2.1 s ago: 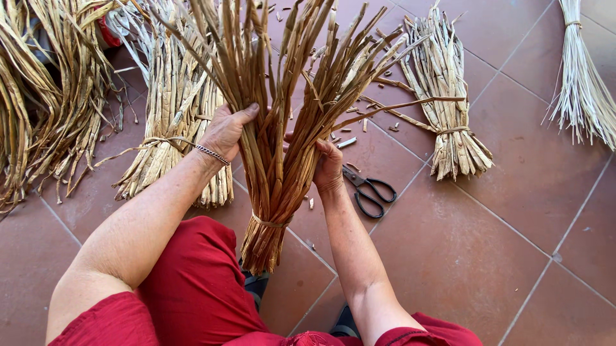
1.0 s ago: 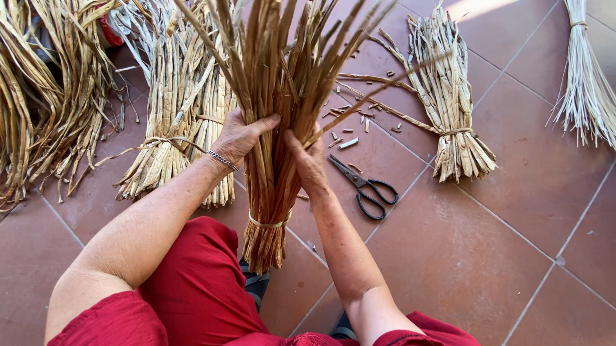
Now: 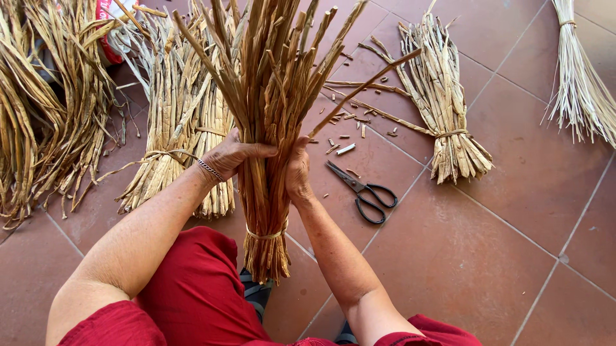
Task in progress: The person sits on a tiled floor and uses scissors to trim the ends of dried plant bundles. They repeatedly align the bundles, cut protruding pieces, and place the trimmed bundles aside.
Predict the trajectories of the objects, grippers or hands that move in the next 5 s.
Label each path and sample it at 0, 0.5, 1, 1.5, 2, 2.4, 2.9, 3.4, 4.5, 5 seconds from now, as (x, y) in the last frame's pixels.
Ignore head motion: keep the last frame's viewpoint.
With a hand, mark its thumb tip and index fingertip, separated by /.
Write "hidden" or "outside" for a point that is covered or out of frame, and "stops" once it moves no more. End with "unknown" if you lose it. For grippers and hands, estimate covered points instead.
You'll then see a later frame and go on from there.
thick tied bundle of dried stalks: (269, 133) (269, 135) (270, 130) (253, 122) (248, 117) (246, 115) (254, 118) (256, 119) hidden hidden
black metal scissors: (360, 189) (360, 189) (360, 189) (354, 187) (357, 189) (349, 150) (336, 115) (331, 118) (342, 161) (337, 167)
left hand: (274, 153)/(281, 134) (280, 173)/(291, 147) (287, 153)/(291, 134) (274, 139)/(273, 123) (268, 133)/(265, 116) (266, 130)/(261, 115) (274, 137)/(270, 118) (276, 137)/(271, 119) unknown
right hand: (307, 140)/(276, 134) (285, 145)/(266, 139) (309, 136)/(281, 137) (359, 188)/(365, 178) (364, 199)/(374, 187) (338, 157)/(349, 144) (315, 140)/(348, 104) (314, 142)/(343, 109) (341, 174)/(350, 161) (237, 194)/(251, 132)

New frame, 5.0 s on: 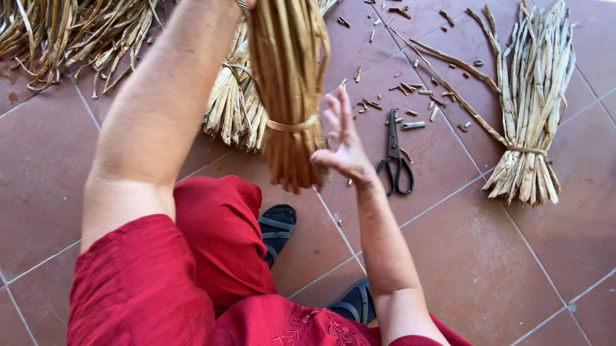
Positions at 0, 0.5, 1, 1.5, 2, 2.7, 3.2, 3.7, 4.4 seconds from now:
thick tied bundle of dried stalks: hidden (311, 28) (296, 31) (281, 31) (274, 31) (275, 1) stops
tied bundle of dried stalks with long stray strands: (531, 104) (531, 104) (531, 104) (531, 104) (531, 104) (531, 104) (531, 104) (531, 104) (520, 52)
pale dried stalk bundle with loose tie: (229, 72) (229, 72) (212, 16) (228, 12) outside stops
right hand: (307, 156)/(343, 89) (295, 99)/(333, 54) (290, 92)/(316, 61) (254, 99)/(290, 77) (240, 106)/(275, 75) (294, 127)/(300, 112) (498, 145)/(572, 127) (498, 175)/(577, 161) (491, 152)/(521, 134)

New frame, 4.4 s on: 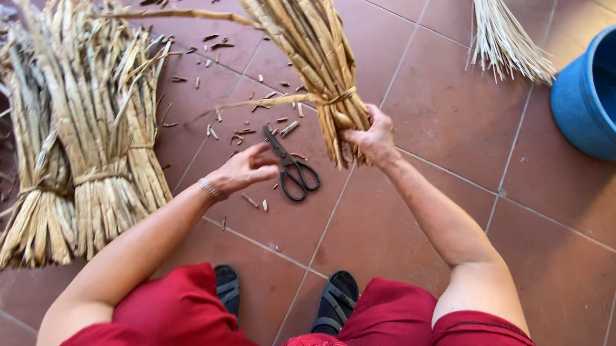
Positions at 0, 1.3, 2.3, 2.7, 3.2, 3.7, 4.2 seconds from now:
tied bundle of dried stalks with long stray strands: (313, 53) (259, 140) (255, 139) (250, 138) (237, 134) (238, 133) (222, 137)
left hand: (273, 171)/(269, 145) (253, 179)/(257, 148) (215, 133)/(219, 117) (234, 173)/(202, 99) (226, 145)/(223, 120) (216, 139)/(214, 124) (232, 165)/(222, 115)
right hand: (341, 131)/(351, 107) (288, 165)/(281, 130) (286, 148)/(279, 139) (282, 143)/(274, 141) (254, 165)/(252, 143) (274, 140)/(266, 137) (230, 164)/(231, 116)

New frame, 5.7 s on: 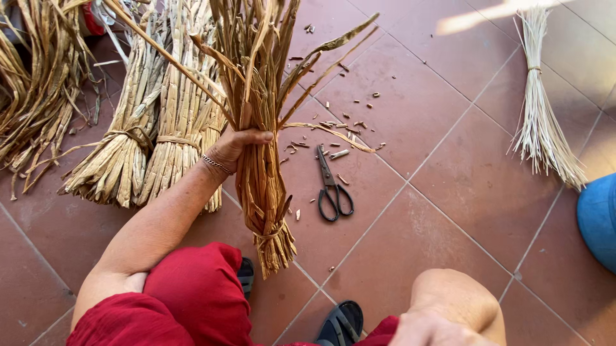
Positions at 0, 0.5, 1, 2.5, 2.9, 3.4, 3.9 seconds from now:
black metal scissors: (329, 183) (329, 183) (329, 183) (353, 162) (334, 140) (352, 129) (330, 123)
left hand: (268, 138)/(272, 129) (271, 136)/(267, 127) (270, 135)/(263, 125) (269, 137)/(260, 123) (274, 138)/(263, 122) (276, 139)/(266, 122) (281, 142)/(270, 124)

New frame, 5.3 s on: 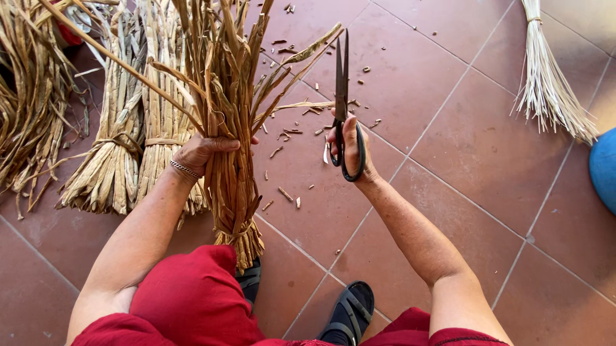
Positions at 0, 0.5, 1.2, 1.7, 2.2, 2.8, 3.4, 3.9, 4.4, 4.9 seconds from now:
black metal scissors: (342, 111) (341, 109) (336, 114) (324, 157) (320, 173) (303, 192) stops
tied bundle of dried stalks with long stray strands: (227, 139) (224, 140) (218, 136) (180, 111) (198, 119) (277, 143) (284, 147) (274, 144) (276, 144) (294, 144)
left hand: (237, 146)/(247, 130) (233, 148)/(244, 134) (230, 141)/(237, 122) (198, 112)/(191, 93) (206, 104)/(202, 95) (253, 123)/(239, 92) (266, 143)/(235, 97) (267, 143)/(229, 93) (274, 144)/(248, 98) (263, 125)/(241, 97)
right hand: (354, 118)/(333, 111) (337, 125)/(332, 107) (332, 126)/(329, 110) (323, 168)/(331, 151) (322, 181)/(328, 166) (272, 152)/(274, 129) (288, 161)/(280, 144) (288, 173)/(278, 156) (278, 164)/(279, 122) (293, 153)/(284, 141)

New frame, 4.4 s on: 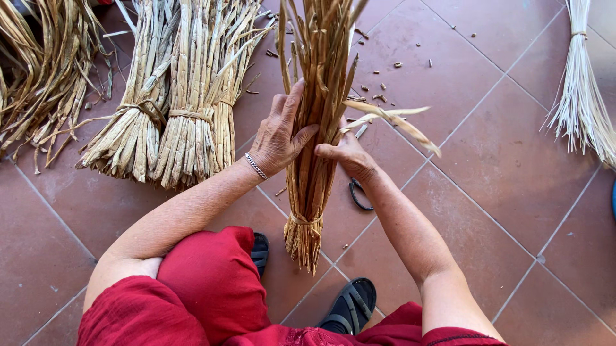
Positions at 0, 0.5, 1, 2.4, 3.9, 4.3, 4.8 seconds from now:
black metal scissors: (358, 190) (358, 190) (358, 190) (358, 190) (356, 185) (372, 199) (337, 160)
tied bundle of dried stalks with long stray strands: (316, 130) (330, 132) (324, 137) (302, 155) (301, 174) stops
left hand: (313, 129)/(297, 78) (307, 108)/(289, 76) (312, 130)/(314, 117) (290, 118)/(287, 111) (289, 132)/(283, 128) stops
right hand: (316, 151)/(319, 107) (329, 141)/(320, 128) (329, 148)/(315, 133) (309, 145)/(302, 135) (358, 202)/(367, 184) (361, 203)/(365, 199) (331, 165)/(323, 167)

